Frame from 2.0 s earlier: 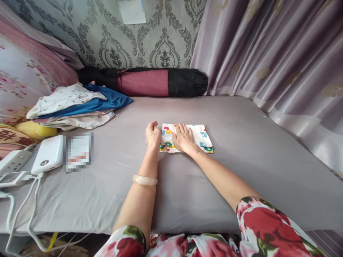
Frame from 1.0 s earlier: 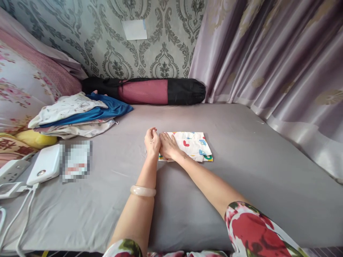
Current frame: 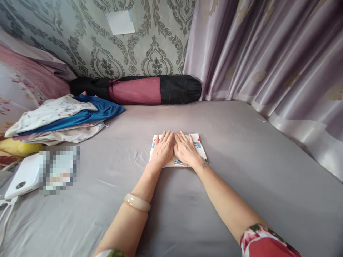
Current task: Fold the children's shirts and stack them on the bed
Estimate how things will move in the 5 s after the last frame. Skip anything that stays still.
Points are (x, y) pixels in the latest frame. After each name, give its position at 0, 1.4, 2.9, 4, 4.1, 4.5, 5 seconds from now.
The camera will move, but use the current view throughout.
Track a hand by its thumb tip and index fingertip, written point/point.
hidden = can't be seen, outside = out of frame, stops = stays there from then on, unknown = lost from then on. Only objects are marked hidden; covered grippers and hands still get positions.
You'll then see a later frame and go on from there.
white shirt with colorful letter print: (178, 150) (178, 150) (177, 150) (177, 151) (178, 152) (187, 149) (260, 154)
left hand: (171, 144)/(174, 135) (170, 144)/(167, 136) (155, 147)/(152, 148) (157, 147)/(154, 149) (157, 147)/(154, 149) (169, 140)/(165, 141) (245, 148)/(238, 148)
right hand: (175, 144)/(174, 135) (183, 142)/(186, 134) (196, 145)/(199, 147) unknown

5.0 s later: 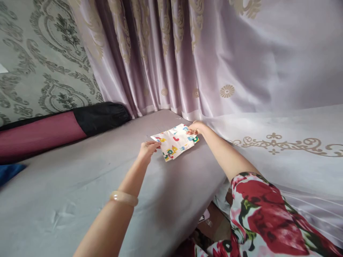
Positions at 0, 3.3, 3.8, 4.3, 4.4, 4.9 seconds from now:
white shirt with colorful letter print: (175, 141) hidden hidden (185, 136) stops
right hand: (186, 131)/(186, 132) (121, 166)/(125, 157) (122, 166)/(124, 158) stops

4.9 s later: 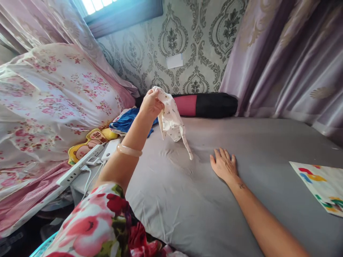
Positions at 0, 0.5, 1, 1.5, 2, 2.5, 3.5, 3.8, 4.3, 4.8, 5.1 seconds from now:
white long-sleeved baby shirt with small print: (170, 118) (195, 127) (202, 137) (220, 150) (224, 152) (224, 151) (228, 150) (220, 150) (204, 146) (215, 120) (211, 120)
left hand: (160, 88)/(158, 88) (191, 102)/(186, 107) (203, 122)/(193, 116) (216, 132)/(209, 129) (217, 128)/(210, 129) (204, 125)/(201, 128) (206, 139)/(205, 140) (199, 126)/(196, 128) (181, 113)/(179, 111) (189, 96)/(185, 98) (195, 96)/(190, 99)
right hand: (213, 156)/(214, 151) (208, 149)/(203, 144) (219, 140)/(223, 144) (225, 141)/(224, 131) (231, 140)/(223, 138) (235, 137)/(232, 139) (251, 132)/(248, 135) (245, 132)/(242, 132) (242, 111)/(241, 112) (243, 95)/(242, 99) (242, 94)/(240, 98)

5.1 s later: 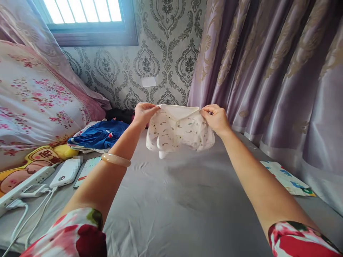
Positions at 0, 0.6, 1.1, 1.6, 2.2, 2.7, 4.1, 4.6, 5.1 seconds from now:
white long-sleeved baby shirt with small print: (179, 131) (178, 125) (178, 138) (175, 140) (177, 180) (176, 183) (174, 164) (174, 160) (174, 159)
left hand: (165, 111)/(161, 114) (164, 111)/(160, 113) (163, 112)/(160, 115) (152, 114)/(150, 115) (161, 153)/(160, 153) (163, 153)/(163, 155) (164, 141)/(161, 142) (154, 160)/(150, 159) (152, 166)/(151, 167)
right hand: (198, 112)/(197, 115) (198, 111)/(197, 113) (196, 111)/(196, 115) (197, 116)/(197, 119) (186, 151)/(189, 154) (187, 154)/(186, 155) (185, 141)/(185, 143) (207, 159)/(208, 161) (208, 163)/(209, 163)

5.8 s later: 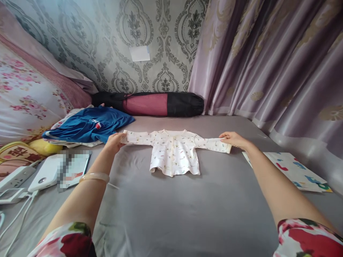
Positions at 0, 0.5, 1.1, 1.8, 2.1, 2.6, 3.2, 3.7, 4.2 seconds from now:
left hand: (128, 134)/(125, 134) (130, 143)/(125, 139) (168, 137)/(169, 134) (171, 133)/(168, 134) (191, 134)/(193, 135) (195, 136)/(196, 136) (196, 134)/(195, 133) (200, 161)/(198, 163) (198, 173)/(196, 173)
right hand: (219, 141)/(219, 139) (224, 148)/(223, 145) (182, 137)/(184, 132) (217, 139)/(214, 138) (225, 146)/(225, 145) (224, 148)/(223, 146) (229, 145)/(227, 144) (205, 144)/(201, 144) (200, 147)/(196, 148)

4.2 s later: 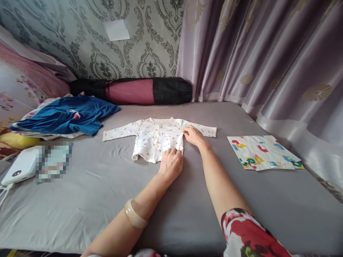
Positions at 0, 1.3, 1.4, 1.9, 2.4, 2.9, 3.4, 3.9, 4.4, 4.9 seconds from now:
left hand: (181, 158)/(180, 159) (191, 164)/(192, 165) (186, 166)/(189, 167) (128, 150)/(133, 148) (127, 150)/(130, 149) (132, 137)/(136, 140) (132, 143)/(131, 137) (132, 141)/(130, 146) (130, 151)/(127, 153) (157, 164)/(153, 159)
right hand: (186, 134)/(182, 134) (177, 131)/(173, 127) (169, 134)/(168, 127) (164, 139)/(165, 132) (142, 161)/(133, 162) (140, 151)/(138, 140) (138, 160)/(129, 160) (182, 133)/(184, 137) (180, 149)/(189, 149) (158, 163)/(158, 157)

